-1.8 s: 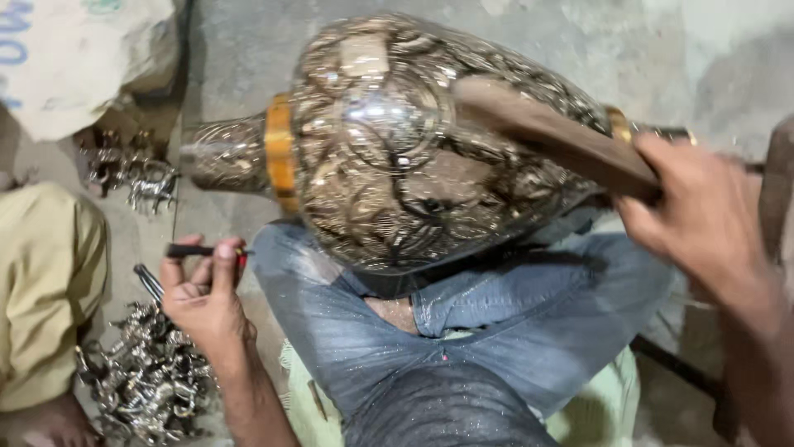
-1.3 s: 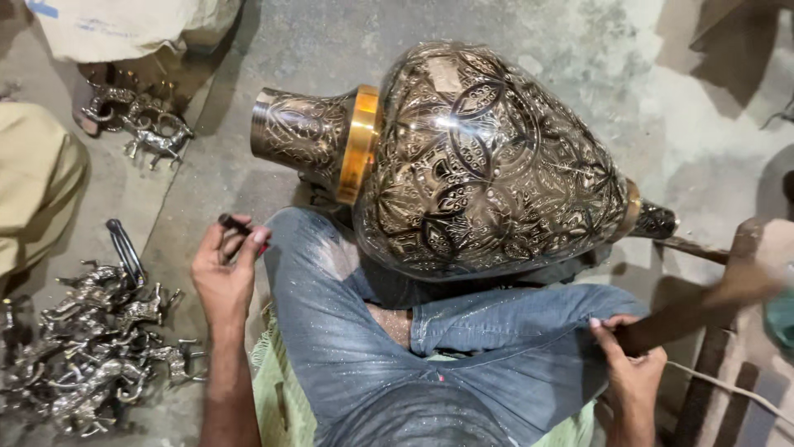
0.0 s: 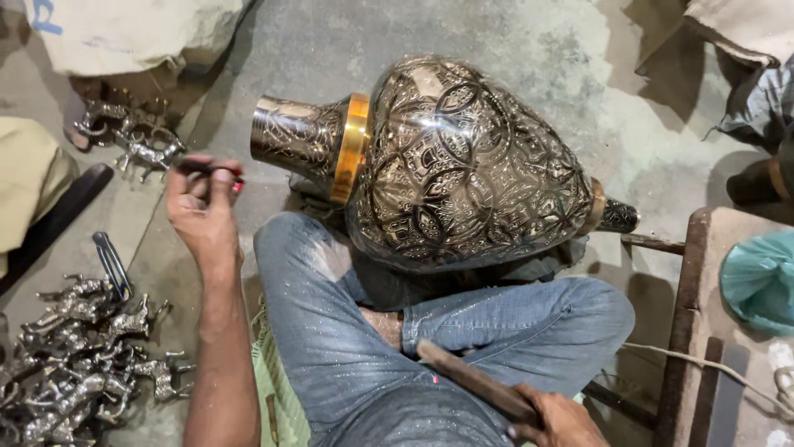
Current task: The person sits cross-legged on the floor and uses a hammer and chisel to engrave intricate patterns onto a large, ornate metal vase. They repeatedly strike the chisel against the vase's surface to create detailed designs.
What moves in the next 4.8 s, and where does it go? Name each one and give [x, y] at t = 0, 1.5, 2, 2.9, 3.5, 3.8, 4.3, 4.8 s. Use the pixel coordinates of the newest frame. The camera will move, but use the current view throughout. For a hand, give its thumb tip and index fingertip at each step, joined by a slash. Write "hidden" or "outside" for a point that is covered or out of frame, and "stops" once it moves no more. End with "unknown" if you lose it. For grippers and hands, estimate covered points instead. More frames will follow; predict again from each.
large engraved metal vase: [450, 166] [450, 166] [450, 166] [430, 197] [428, 194] [442, 187] stops
small dark chisel with red band: [208, 174] [281, 171] [290, 158] [213, 134] [174, 122] [206, 52] [295, 37] [430, 169]
flat wooden stick mallet: [481, 382] [475, 389] [485, 384] [463, 393] [463, 393] [463, 393] [441, 399] [508, 355]
left hand: [224, 170]/[207, 163] [282, 175]/[276, 156] [305, 165]/[287, 148] [204, 114]/[227, 132] [166, 96]/[160, 98] [223, 44]/[226, 13] [301, 48]/[299, 16] [421, 183]/[452, 155]
right hand: [519, 433]/[519, 401] [523, 412]/[517, 387] [542, 425]/[531, 398] [620, 206]/[604, 216] [621, 229]/[629, 226] [550, 337]/[552, 328] outside/[457, 406] [490, 428]/[478, 399]

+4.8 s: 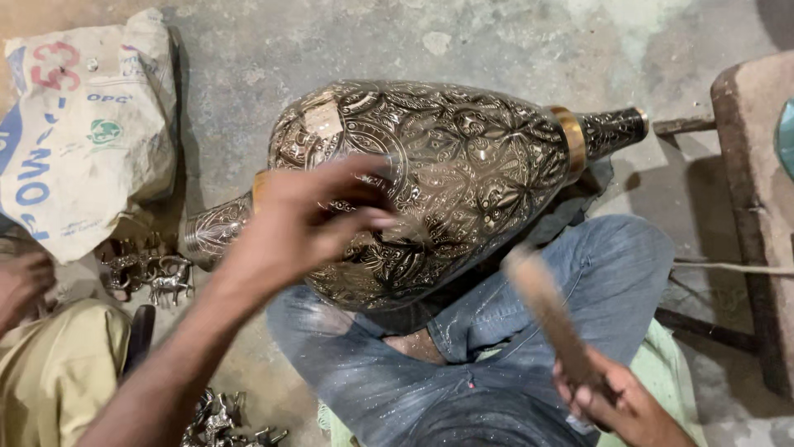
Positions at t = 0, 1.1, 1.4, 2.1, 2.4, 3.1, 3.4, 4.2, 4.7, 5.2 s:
small dark chisel with red band: [370, 194] [452, 240] [453, 242] [448, 241] [451, 229] [445, 240] [445, 238] stops
flat wooden stick mallet: [558, 323] [542, 272] [510, 272] [605, 264] [609, 247] [521, 264] [598, 254] [645, 246] [494, 254] [604, 248]
left hand: [367, 212]/[385, 168] [428, 237]/[456, 234] [425, 230]/[453, 230] [426, 257]/[448, 238] [418, 240]/[443, 237] [419, 248]/[444, 243] [417, 244]/[440, 242] [426, 247]/[447, 237] [429, 246]/[440, 240] [425, 249]/[438, 239]
right hand: [577, 393]/[559, 362] [534, 346]/[540, 330] [526, 347]/[524, 333] [525, 333]/[531, 326] [551, 329]/[545, 317] [520, 331]/[522, 319] [527, 321]/[529, 312] [528, 309]/[545, 311] [507, 321]/[510, 311] [552, 311]/[545, 314]

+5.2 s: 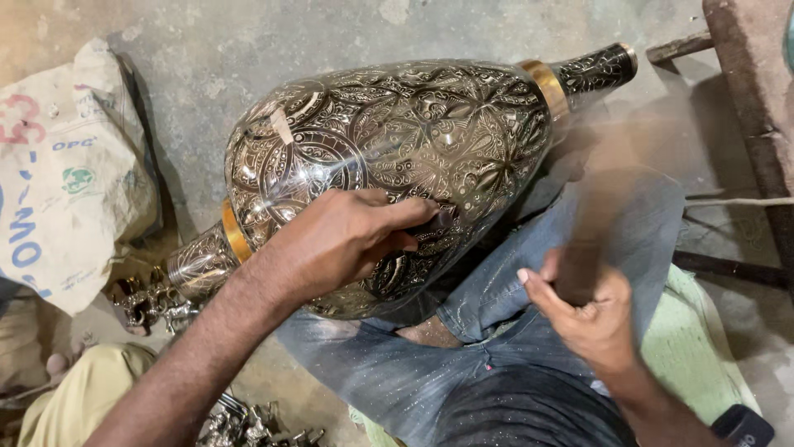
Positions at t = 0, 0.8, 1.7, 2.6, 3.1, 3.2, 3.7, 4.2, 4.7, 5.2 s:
small dark chisel with red band: [435, 219] [429, 217] [426, 213] [426, 214] [427, 213] [427, 213] [426, 211] [414, 214] [419, 208] [418, 207]
flat wooden stick mallet: [598, 214] [505, 219] [511, 200] [607, 172] [479, 216] [548, 179] [636, 138] [473, 199] [500, 171] [620, 125]
left hand: [416, 238]/[428, 225] [413, 239]/[426, 224] [402, 231]/[421, 212] [401, 234]/[415, 222] [402, 232]/[416, 220] [400, 230]/[416, 219] [403, 231]/[412, 208] [401, 228]/[408, 216] [399, 232]/[408, 214] [392, 226]/[405, 210]
right hand: [559, 278]/[553, 282] [524, 281]/[531, 267] [530, 274]/[543, 268] [523, 266]/[542, 263] [530, 274]/[534, 255] [529, 260]/[540, 260] [519, 250]/[544, 241] [526, 268]/[530, 249] [526, 251]/[536, 232] [521, 233]/[545, 225]

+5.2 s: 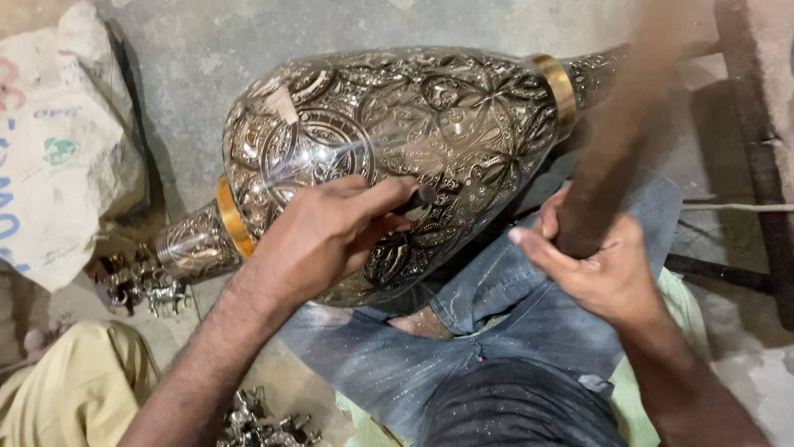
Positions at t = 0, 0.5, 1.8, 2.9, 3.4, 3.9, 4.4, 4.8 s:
small dark chisel with red band: [418, 197] [414, 194] hidden [344, 243] [347, 271] [320, 252] [287, 229] [194, 330]
flat wooden stick mallet: [627, 124] [636, 125] [376, 235] [383, 162] [431, 214] [332, 279] [407, 170] [522, 286]
left hand: [391, 215]/[405, 199] [392, 215]/[402, 194] [359, 249]/[353, 254] [365, 239]/[347, 234] [354, 258]/[353, 256] [362, 248]/[350, 247] [313, 246]/[300, 227] [208, 314]/[190, 322]
right hand: [520, 229]/[545, 221] [531, 223]/[556, 214] [546, 184]/[533, 154] [528, 140]/[528, 123] [539, 183]/[522, 153] [476, 181]/[475, 170] [527, 163]/[516, 142] [589, 295]/[556, 256]

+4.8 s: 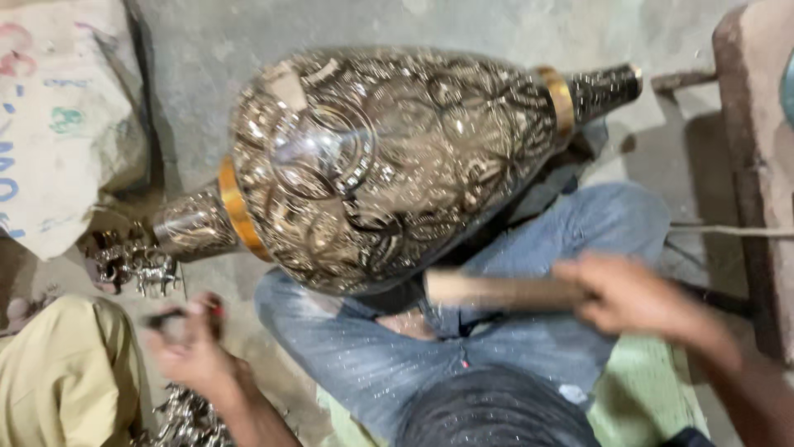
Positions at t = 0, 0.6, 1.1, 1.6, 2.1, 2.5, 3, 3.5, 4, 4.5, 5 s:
large engraved metal vase: [391, 164] [391, 164] [392, 168] [388, 169] [357, 182] stops
small dark chisel with red band: [181, 314] hidden hidden [176, 217] [115, 220] [348, 172] [406, 182] [395, 188] [383, 194] [357, 196] [355, 210]
flat wooden stick mallet: [511, 292] [494, 343] [494, 343] [494, 343] [524, 354] [560, 320] [511, 241] [407, 276] [356, 290] [414, 267] [349, 260]
left hand: [197, 299]/[178, 305] [163, 245]/[196, 229] [169, 209]/[196, 202] [175, 202]/[200, 196] [123, 221]/[104, 209] [363, 186]/[355, 149] [385, 194]/[400, 166] [388, 200]/[396, 167] [371, 196]/[375, 178] [357, 201]/[355, 188] [348, 209]/[353, 191]
right hand: [576, 309]/[547, 269] [664, 85]/[673, 82] [620, 48]/[620, 52] [635, 52]/[626, 41] [573, 338]/[563, 310] [614, 344]/[605, 322] [586, 272]/[603, 237] [611, 244]/[640, 252] [579, 218]/[592, 185] [529, 214]/[536, 188] [535, 219]/[532, 187]

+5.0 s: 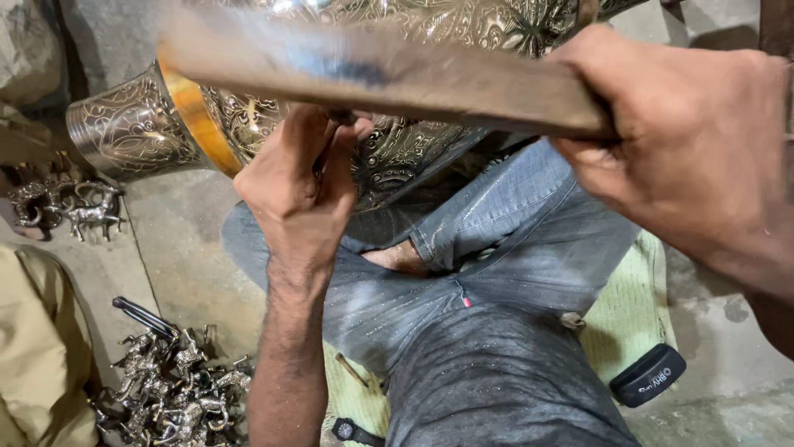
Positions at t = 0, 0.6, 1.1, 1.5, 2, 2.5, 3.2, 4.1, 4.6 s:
small dark chisel with red band: [344, 118] hidden hidden hidden [344, 105] [326, 142] hidden [294, 160] [297, 175]
flat wooden stick mallet: [397, 75] [335, 64] [365, 97] [351, 103] [427, 57] [305, 112] [274, 114] [284, 139] [291, 163]
left hand: [334, 119]/[341, 92] [337, 122]/[347, 103] [349, 122]/[358, 117] [341, 133]/[355, 120] [346, 127]/[340, 95] [349, 117]/[336, 111] [329, 141]/[307, 133] [310, 140]/[295, 122] [310, 147]/[301, 135]
right hand: [554, 126]/[557, 83] [527, 97]/[520, 57] [557, 67]/[546, 56] [566, 83]/[554, 64] [619, 72]/[626, 45] [578, 105]/[543, 54] [500, 101]/[500, 88] [459, 98]/[450, 92] [450, 100]/[448, 95]

